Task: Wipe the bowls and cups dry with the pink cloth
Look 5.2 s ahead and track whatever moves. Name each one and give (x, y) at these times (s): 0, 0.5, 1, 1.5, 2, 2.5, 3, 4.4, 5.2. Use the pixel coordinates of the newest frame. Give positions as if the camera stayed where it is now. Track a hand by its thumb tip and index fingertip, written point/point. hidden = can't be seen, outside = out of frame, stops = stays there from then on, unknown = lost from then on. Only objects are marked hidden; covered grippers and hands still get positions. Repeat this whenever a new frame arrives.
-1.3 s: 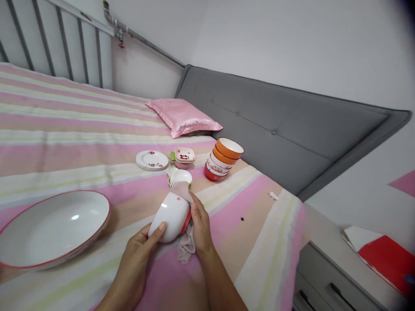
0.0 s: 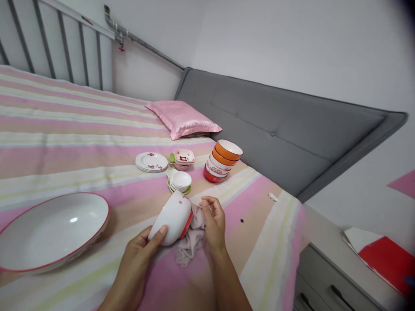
white bowl with red foot ring: (171, 219) (171, 219) (169, 219) (170, 220) (169, 219) (169, 218) (169, 218) (166, 228) (165, 229)
pale pink cloth: (193, 235) (198, 226) (184, 242) (187, 240) (190, 243) (195, 236) (205, 227) (187, 212) (186, 212)
right hand: (205, 201)/(202, 200) (212, 203)/(218, 192) (183, 228)/(180, 205) (194, 220)/(198, 195) (189, 209)/(203, 199) (204, 220)/(203, 219) (236, 200)/(231, 202) (176, 222)/(170, 200) (176, 226)/(169, 205)

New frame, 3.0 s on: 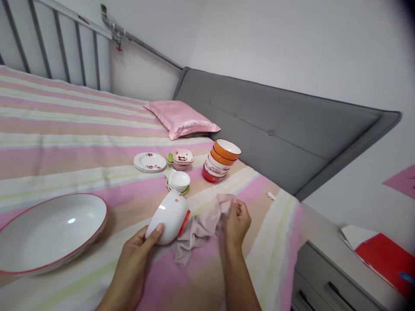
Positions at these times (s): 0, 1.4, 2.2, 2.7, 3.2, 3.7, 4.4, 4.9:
white bowl with red foot ring: (167, 218) (164, 228) (163, 229) (162, 231) (170, 226) (171, 221) (176, 218) (168, 224)
pale pink cloth: (203, 226) (185, 211) (185, 212) (186, 213) (187, 236) (191, 244) (189, 248) (191, 219)
left hand: (164, 225)/(169, 220) (173, 230)/(175, 228) (170, 230)/(172, 227) (170, 238)/(170, 229) (162, 232)/(172, 221) (155, 230)/(165, 214) (162, 223)/(157, 205) (171, 238)/(157, 205)
right hand: (234, 199)/(229, 202) (174, 221)/(168, 200) (174, 226)/(167, 205) (170, 228)/(160, 209) (197, 208)/(187, 193) (201, 201)/(187, 190) (203, 205)/(198, 192) (185, 218)/(185, 196)

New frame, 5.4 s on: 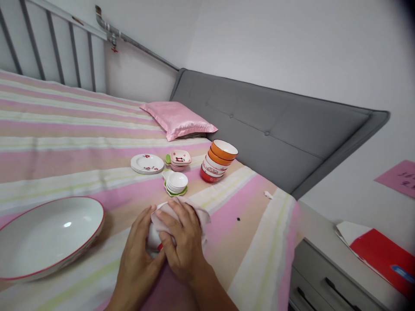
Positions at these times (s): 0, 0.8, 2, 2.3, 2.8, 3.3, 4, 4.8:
white bowl with red foot ring: (158, 233) (159, 222) (157, 235) (158, 236) (163, 225) (162, 224) (163, 232) (161, 227)
pale pink cloth: (184, 219) (191, 229) (185, 219) (186, 219) (189, 230) (183, 251) (192, 222) (183, 246)
left hand: (166, 237)/(156, 209) (166, 229)/(144, 206) (164, 239)/(156, 210) (165, 239)/(156, 212) (168, 234)/(151, 208) (168, 235)/(144, 209) (173, 244)/(159, 210) (169, 233)/(143, 208)
right hand: (163, 232)/(157, 212) (180, 215)/(180, 196) (163, 235)/(159, 209) (164, 230)/(156, 209) (184, 214)/(179, 197) (188, 214)/(185, 196) (168, 232)/(162, 208) (187, 211)/(181, 196)

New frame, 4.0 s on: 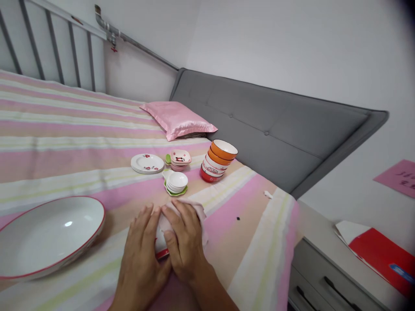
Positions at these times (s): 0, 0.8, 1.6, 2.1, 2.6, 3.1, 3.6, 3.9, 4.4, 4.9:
white bowl with red foot ring: (163, 232) (161, 226) (153, 231) (157, 228) (159, 226) (160, 227) (161, 230) (162, 224) (162, 224) (156, 233)
pale pink cloth: (192, 221) (183, 245) (185, 220) (187, 220) (184, 247) (190, 217) (188, 217) (186, 237) (188, 222) (181, 219)
left hand: (173, 243)/(158, 209) (169, 233)/(143, 208) (158, 236)/(149, 212) (164, 236)/(148, 210) (169, 231)/(143, 209) (169, 237)/(148, 215) (167, 240)/(156, 211) (166, 232)/(148, 209) (166, 234)/(148, 210) (161, 237)/(152, 212)
right hand: (167, 231)/(162, 208) (186, 210)/(180, 196) (150, 244)/(146, 217) (171, 224)/(167, 203) (183, 213)/(180, 196) (172, 224)/(172, 201) (170, 226)/(165, 205) (183, 214)/(178, 197) (179, 219)/(181, 198) (160, 232)/(156, 210)

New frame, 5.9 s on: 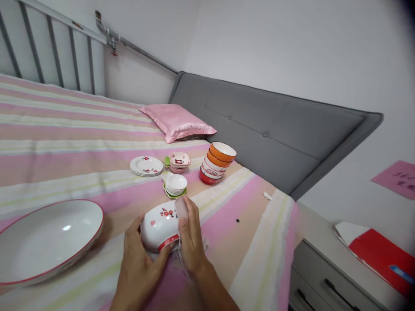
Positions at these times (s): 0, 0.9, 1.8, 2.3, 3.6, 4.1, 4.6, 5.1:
white bowl with red foot ring: hidden (154, 238) (164, 229) (152, 232) (153, 221) (151, 219) (156, 226) (156, 235)
pale pink cloth: (184, 226) (180, 225) (184, 251) (185, 221) (185, 242) (183, 245) (186, 217) (185, 218)
right hand: (183, 218)/(186, 197) (155, 239)/(154, 214) (191, 211)/(185, 198) (156, 241)/(152, 217) (174, 220)/(175, 200) (174, 219)/(176, 199) (173, 228)/(165, 209) (162, 234)/(151, 216)

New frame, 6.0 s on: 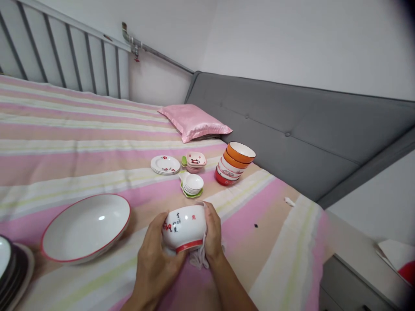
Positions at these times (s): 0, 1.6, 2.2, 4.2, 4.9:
white bowl with red foot ring: (185, 228) (230, 268) (205, 299) outside outside
pale pink cloth: (202, 253) (255, 289) (242, 295) (251, 297) (245, 294)
left hand: (183, 242)/(168, 213) outside/(218, 286) (189, 271)/(187, 279) unknown
right hand: (208, 207)/(197, 204) (242, 230)/(226, 227) (223, 271)/(207, 257) outside/(230, 287) outside/(225, 284)

